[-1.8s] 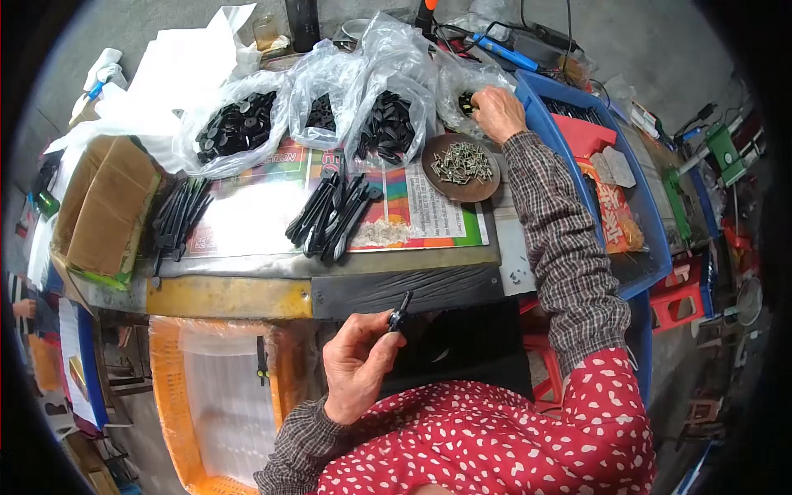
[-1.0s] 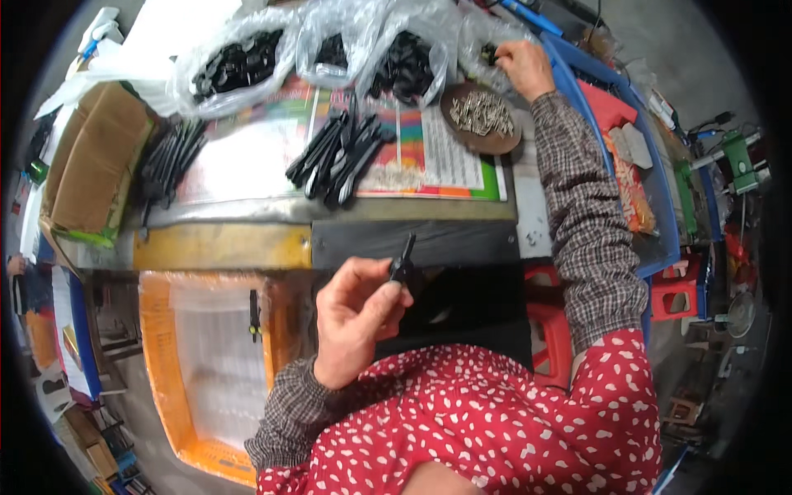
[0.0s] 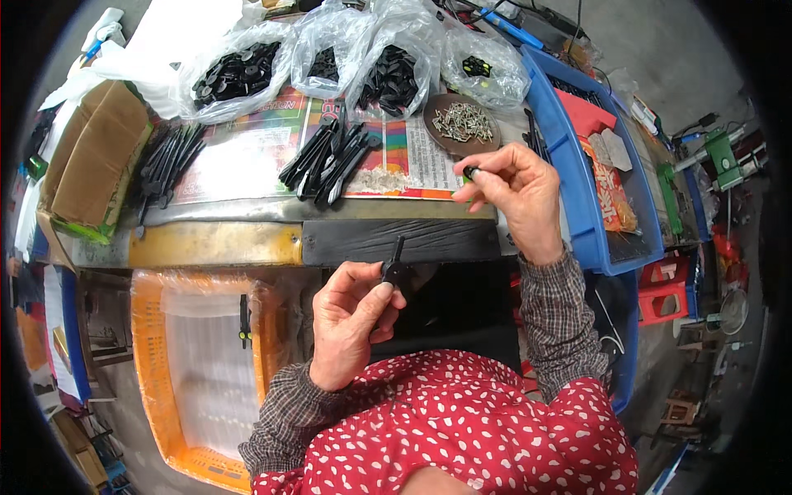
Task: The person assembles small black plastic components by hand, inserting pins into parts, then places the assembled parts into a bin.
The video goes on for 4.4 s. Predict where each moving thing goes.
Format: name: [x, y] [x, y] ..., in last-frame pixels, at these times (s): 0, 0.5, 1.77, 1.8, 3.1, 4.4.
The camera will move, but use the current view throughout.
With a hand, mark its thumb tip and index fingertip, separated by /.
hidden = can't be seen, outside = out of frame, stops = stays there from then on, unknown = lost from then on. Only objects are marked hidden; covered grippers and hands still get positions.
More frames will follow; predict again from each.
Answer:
black plastic compass assembly: [392, 271] [392, 268] [397, 277] [397, 277] [420, 284] [419, 290]
black and yellow cap with pin: [470, 172] [429, 243] [412, 283] [412, 283] [426, 288] [425, 294]
left hand: [386, 289]/[384, 273] [386, 287]/[383, 273] [390, 295]/[390, 281] [390, 296]/[391, 281] [411, 302]/[417, 285] [411, 310]/[414, 288]
right hand: [480, 172]/[479, 170] [437, 250]/[444, 245] [415, 288]/[413, 271] [414, 289]/[412, 272] [426, 289]/[436, 246] [421, 298]/[428, 261]

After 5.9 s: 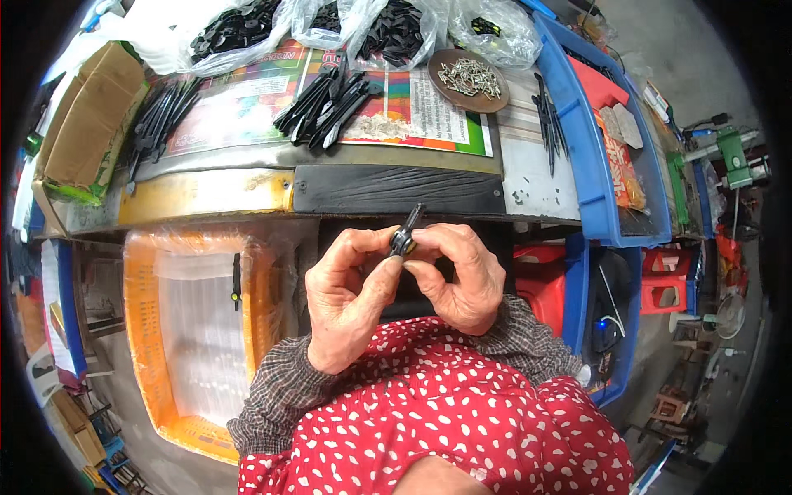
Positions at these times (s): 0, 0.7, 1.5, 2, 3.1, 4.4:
left hand: [396, 262]/[396, 238] [395, 271]/[396, 239] [394, 268]/[394, 240] [397, 270]/[397, 239] [386, 267]/[383, 235] [387, 263]/[381, 231]
right hand: [408, 258]/[422, 233] [402, 256]/[423, 236] [403, 254]/[432, 183] [412, 228]/[439, 163] [377, 252]/[408, 235] [380, 243]/[402, 239]

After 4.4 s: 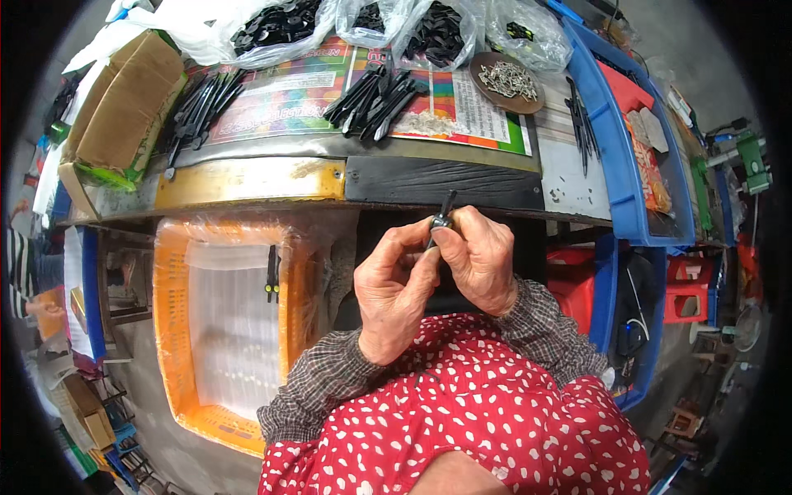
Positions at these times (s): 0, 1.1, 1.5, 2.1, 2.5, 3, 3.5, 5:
black plastic compass assembly: [441, 223] [440, 227] [444, 226] [404, 221] [390, 216] [342, 283] [273, 289] [273, 280]
black and yellow cap with pin: hidden hidden hidden [401, 229] [386, 223] [331, 284] hidden hidden
left hand: [436, 253]/[431, 222] [436, 257]/[430, 227] [439, 260]/[436, 229] [398, 240]/[387, 211] [381, 243]/[368, 211] [333, 297]/[342, 272] [273, 301]/[266, 289] [271, 283]/[267, 270]
right hand: [431, 233]/[450, 230] [429, 239]/[451, 229] [437, 234]/[453, 234] [406, 270]/[413, 246] [392, 267]/[390, 251] [389, 292]/[389, 287] [369, 282]/[363, 261] [377, 284]/[375, 268]

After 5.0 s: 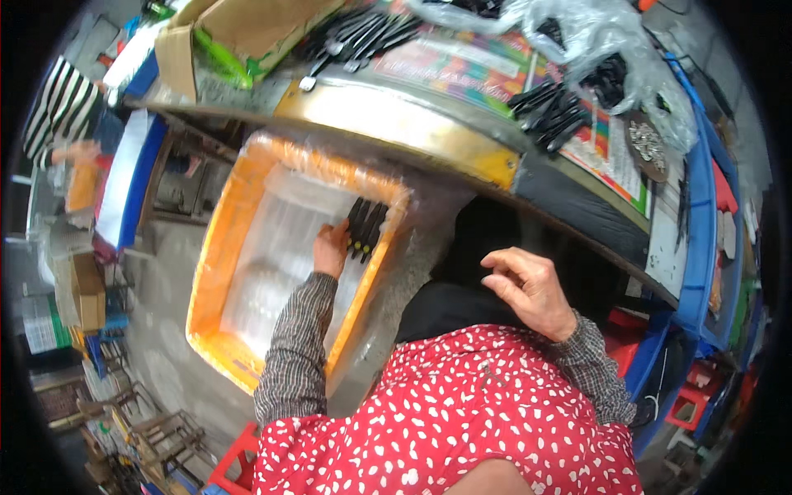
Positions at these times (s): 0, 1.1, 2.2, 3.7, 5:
left hand: [345, 237]/[346, 222] [431, 65]/[428, 57] [507, 90]/[503, 84] [568, 61]/[563, 54] [525, 37]/[522, 29]
right hand: [490, 281]/[492, 265] [575, 269]/[583, 250] [678, 222]/[682, 228] [646, 206]/[649, 203] [637, 205]/[640, 199]

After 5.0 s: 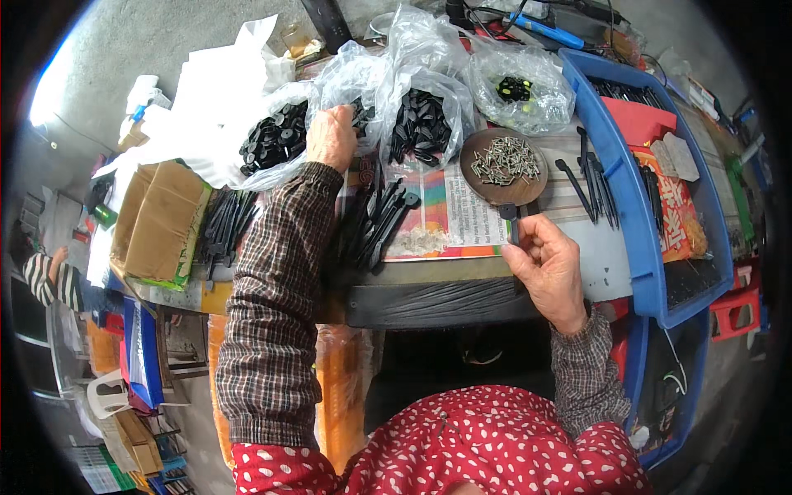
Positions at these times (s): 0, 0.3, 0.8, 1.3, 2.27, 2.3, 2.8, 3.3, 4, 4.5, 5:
black plastic arm with round head: hidden [354, 118] [363, 149] [421, 275] [406, 303] [406, 304] [408, 309] [407, 309] [405, 305] [396, 306] [403, 311]
black plastic arm with round head: [512, 224] [514, 225] [524, 238] [477, 302] [454, 339] [454, 339] [455, 339] [456, 338] [454, 338] [450, 342] [451, 349]
left hand: [353, 129]/[347, 123] [355, 131]/[345, 120] [387, 179]/[388, 171] [446, 300]/[445, 288] [440, 320]/[441, 310] [441, 320]/[440, 309] [444, 325]/[443, 310] [442, 319]/[439, 307] [441, 319]/[438, 308] [432, 320]/[433, 311] [435, 325]/[437, 316]
right hand: [506, 249]/[510, 238] [505, 248]/[511, 238] [512, 267]/[519, 257] [471, 333]/[475, 306] [450, 357]/[455, 336] [450, 357]/[456, 337] [449, 360]/[454, 340] [452, 357]/[456, 337] [449, 356]/[453, 339] [446, 361]/[449, 345] [445, 364]/[449, 352]

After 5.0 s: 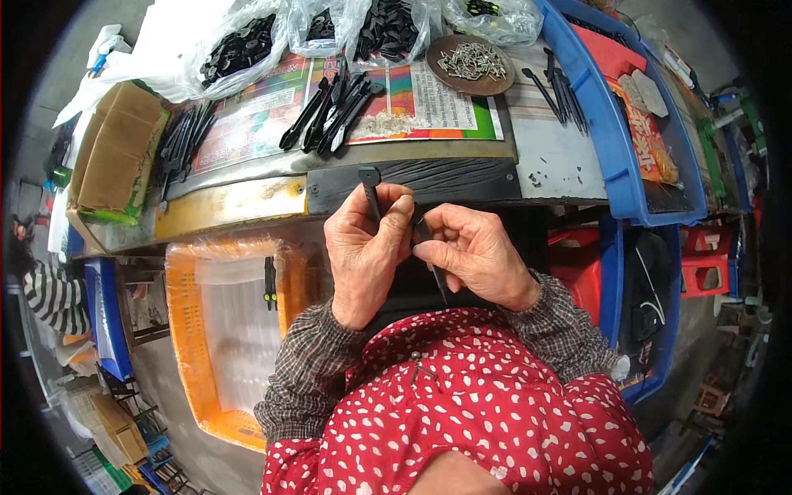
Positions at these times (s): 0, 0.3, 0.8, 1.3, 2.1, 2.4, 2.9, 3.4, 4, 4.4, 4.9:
black plastic arm with round head: [370, 188] [376, 184] [393, 220] [411, 227] [414, 226] [413, 229] [421, 240] [417, 242] [412, 239] [387, 223] [321, 215]
black plastic arm with round head: [424, 234] [425, 235] [429, 227] [427, 232] [425, 233] [424, 235] [426, 240] [422, 230] [417, 231] [391, 215] [325, 213]
small black plastic insert: [413, 201] [414, 200] [415, 199] [412, 201] [411, 203] [410, 204] [418, 213] [426, 221] [424, 222] [380, 210] [327, 198]
left hand: [406, 201]/[408, 194] [402, 205]/[403, 195] [389, 233]/[390, 228] [409, 243]/[409, 234] [414, 241]/[414, 235] [415, 242]/[417, 234] [421, 253]/[414, 244] [421, 255]/[414, 248] [418, 250]/[415, 249] [391, 237]/[396, 230] [323, 226]/[326, 221]
right hand: [420, 250]/[422, 240] [420, 255]/[422, 243] [424, 253]/[420, 213] [420, 255]/[417, 210] [417, 256]/[414, 210] [417, 258]/[411, 211] [417, 216]/[417, 229] [422, 229]/[424, 233] [417, 236]/[420, 235] [390, 220]/[398, 222] [285, 53]/[287, 50]

